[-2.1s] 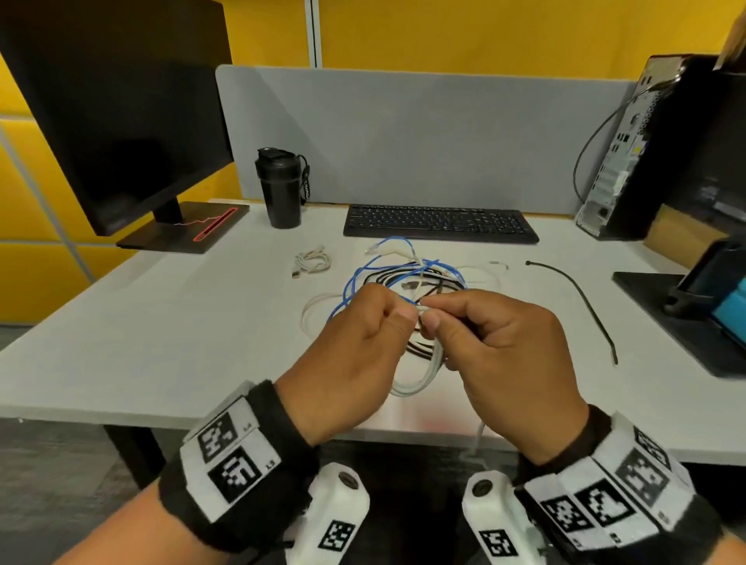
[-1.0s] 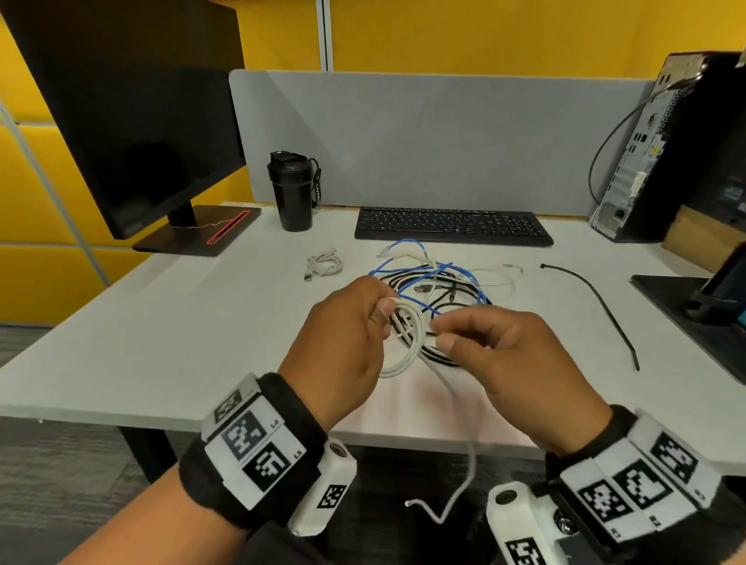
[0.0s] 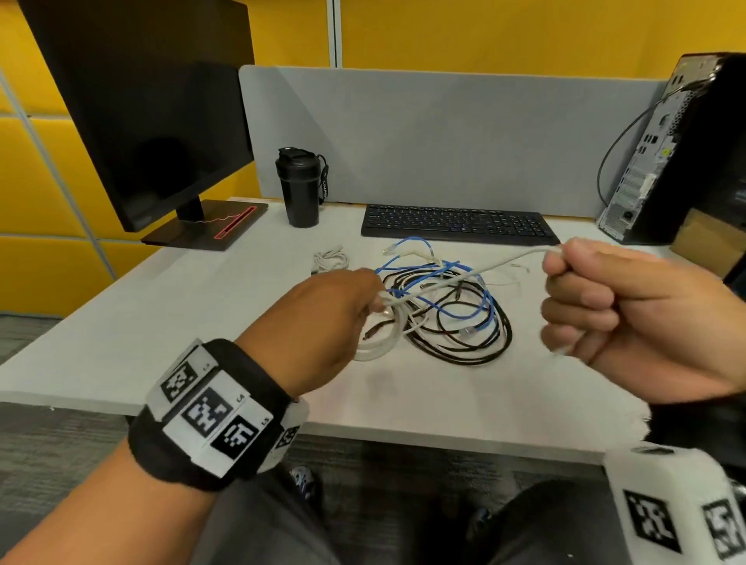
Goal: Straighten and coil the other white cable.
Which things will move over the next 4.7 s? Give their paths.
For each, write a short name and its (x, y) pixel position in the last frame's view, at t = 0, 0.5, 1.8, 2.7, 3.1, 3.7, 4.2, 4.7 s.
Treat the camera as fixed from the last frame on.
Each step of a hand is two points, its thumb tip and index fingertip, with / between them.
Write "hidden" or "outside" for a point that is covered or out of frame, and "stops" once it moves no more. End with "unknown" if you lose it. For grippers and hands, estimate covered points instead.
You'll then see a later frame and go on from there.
white USB cable: (385, 320) (430, 322) (347, 279) (421, 341) (434, 358) (435, 353) (453, 388) (418, 334)
left hand: (366, 301)/(380, 308) (409, 282)/(422, 311) (328, 252)/(344, 252) (412, 301)/(420, 299) (446, 337)/(458, 306) (435, 342)/(448, 337) (450, 359)/(480, 301) (411, 308)/(422, 307)
right hand: (564, 243)/(551, 263) (450, 325)/(440, 331) (427, 387)/(413, 391) (450, 327)/(445, 308) (443, 348)/(436, 342) (466, 325)/(456, 316) (484, 321)/(488, 323) (458, 334)/(449, 336)

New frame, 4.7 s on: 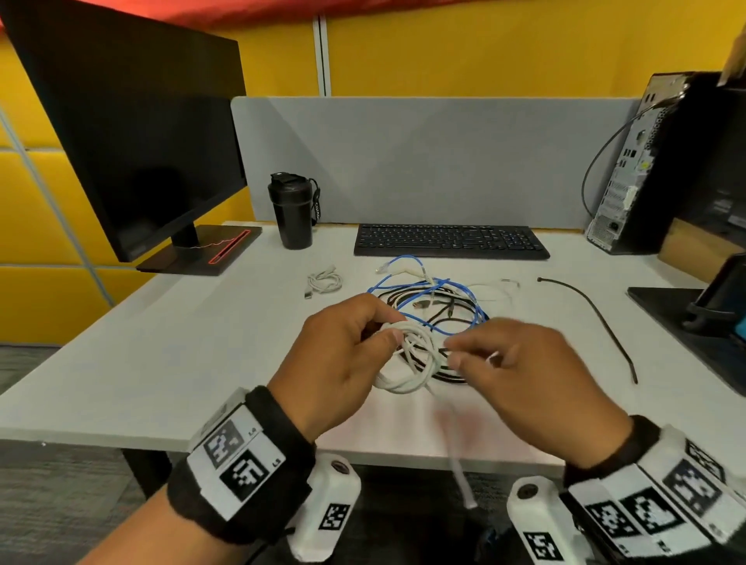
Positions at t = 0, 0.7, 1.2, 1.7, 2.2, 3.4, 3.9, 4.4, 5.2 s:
white USB cable: (407, 356) (438, 385) (420, 418) (421, 370) (413, 366) (431, 388) (415, 380) (426, 371) (436, 378)
left hand: (399, 330)/(410, 329) (430, 381)/(452, 337) (436, 396)/(443, 353) (415, 335)/(413, 335) (427, 349)/(407, 340) (434, 343)/(437, 349) (406, 336)/(410, 334) (420, 341)/(420, 348) (436, 356)/(441, 341)
right hand: (446, 355)/(437, 357) (469, 324)/(471, 312) (484, 318)/(464, 304) (445, 386)/(442, 401) (418, 372)/(422, 346) (448, 403)/(431, 395) (409, 382)/(409, 341) (440, 367)/(440, 334) (444, 339)/(440, 347)

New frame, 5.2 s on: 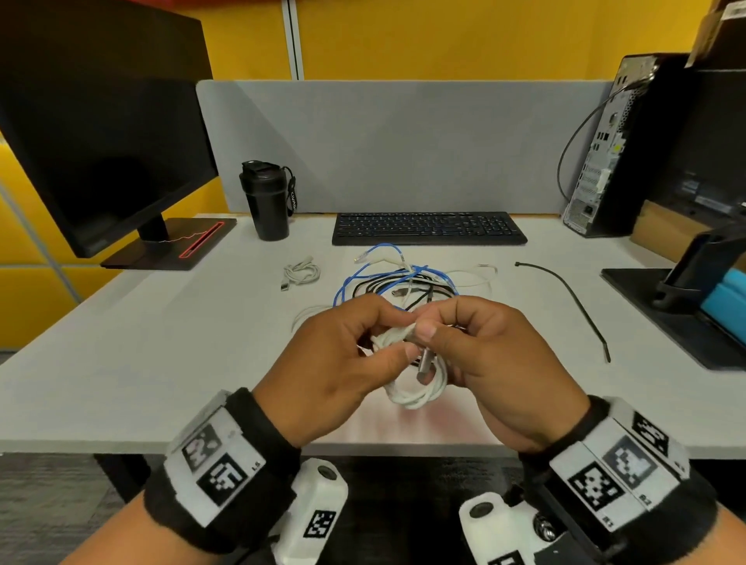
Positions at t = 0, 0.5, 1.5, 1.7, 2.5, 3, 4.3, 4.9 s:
white USB cable: (411, 367) (394, 401) (401, 352) (408, 344) (382, 339) (395, 325) (401, 326) (360, 305)
left hand: (411, 344)/(416, 328) (411, 369)/(402, 368) (391, 319)/(402, 316) (391, 316)/(402, 319) (378, 328)/(383, 309) (378, 309)/(395, 310) (381, 307)/(389, 319) (343, 302)/(347, 289)
right hand: (419, 326)/(415, 335) (417, 348)/(421, 358) (421, 333)/(417, 307) (402, 356)/(402, 313) (388, 338)/(380, 301) (414, 322)/(404, 284) (408, 303)/(421, 295) (388, 296)/(390, 281)

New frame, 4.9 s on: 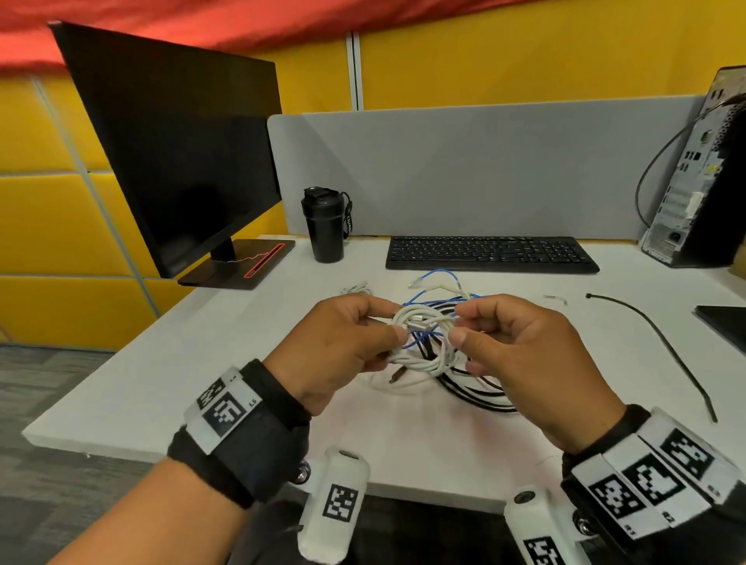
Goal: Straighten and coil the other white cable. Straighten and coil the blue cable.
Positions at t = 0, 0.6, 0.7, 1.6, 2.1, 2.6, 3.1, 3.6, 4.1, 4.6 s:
white USB cable: (422, 340) (352, 302) (352, 301) (356, 307) stops
blue network cable: (441, 303) (441, 303) (441, 303) (431, 309) (475, 169) (510, 124) (549, 176) (446, 383) outside outside
left hand: (403, 335)/(408, 320) (342, 299)/(342, 293) (341, 301)/(341, 295) (432, 374)/(437, 360) (441, 382)/(450, 372) (453, 230)/(450, 248) (411, 188)/(419, 201) (370, 286)/(369, 311) (431, 383)/(464, 449) (471, 388)/(482, 453)
right hand: (452, 331)/(454, 315) (484, 322)/(483, 312) (495, 317)/(494, 309) (449, 340)/(446, 335) (493, 152)/(496, 167) (549, 86)/(529, 107) (651, 246)/(635, 227) (694, 375)/(649, 283) (532, 429)/(514, 330) (637, 388)/(623, 351)

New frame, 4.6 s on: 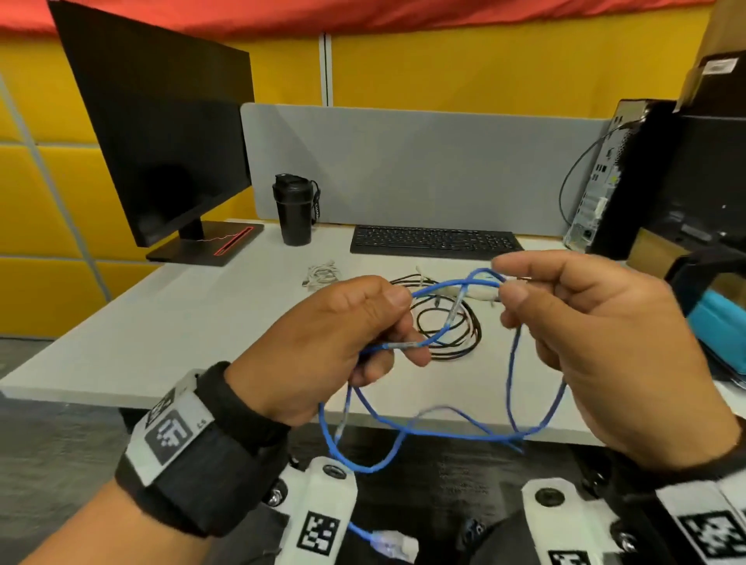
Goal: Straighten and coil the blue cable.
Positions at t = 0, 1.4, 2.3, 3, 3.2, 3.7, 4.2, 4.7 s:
blue network cable: (437, 355) (415, 334) (412, 380) (434, 295) (435, 297) (451, 308) (375, 354) (445, 364)
left hand: (403, 293)/(409, 333) (344, 251)/(356, 271) (383, 317)/(388, 324) (395, 311)/(414, 342) (396, 310)/(424, 348) (430, 333)/(438, 366) (377, 294)/(405, 302) (428, 347)/(465, 392)
right hand: (500, 289)/(493, 268) (493, 309)/(487, 323) (471, 319)/(459, 323) (471, 305)/(450, 301) (483, 297)/(464, 288) (482, 292)/(480, 300) (385, 402)/(385, 407) (504, 282)/(511, 279)

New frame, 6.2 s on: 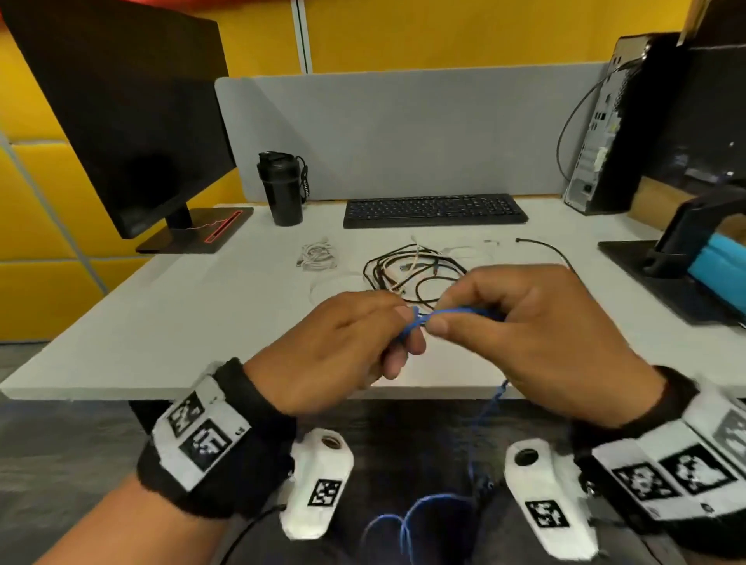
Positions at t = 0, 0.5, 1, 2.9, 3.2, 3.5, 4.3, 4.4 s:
blue network cable: (422, 319) (309, 235) (322, 238) (329, 245) (411, 313) (397, 314) (372, 303) (394, 332)
right hand: (427, 321)/(435, 322) (427, 315)/(411, 330) (375, 409)/(368, 436) (383, 399)/(375, 421) (444, 312)/(437, 330) (429, 311)/(418, 326) (396, 329)/(399, 265) (415, 320)/(405, 251)

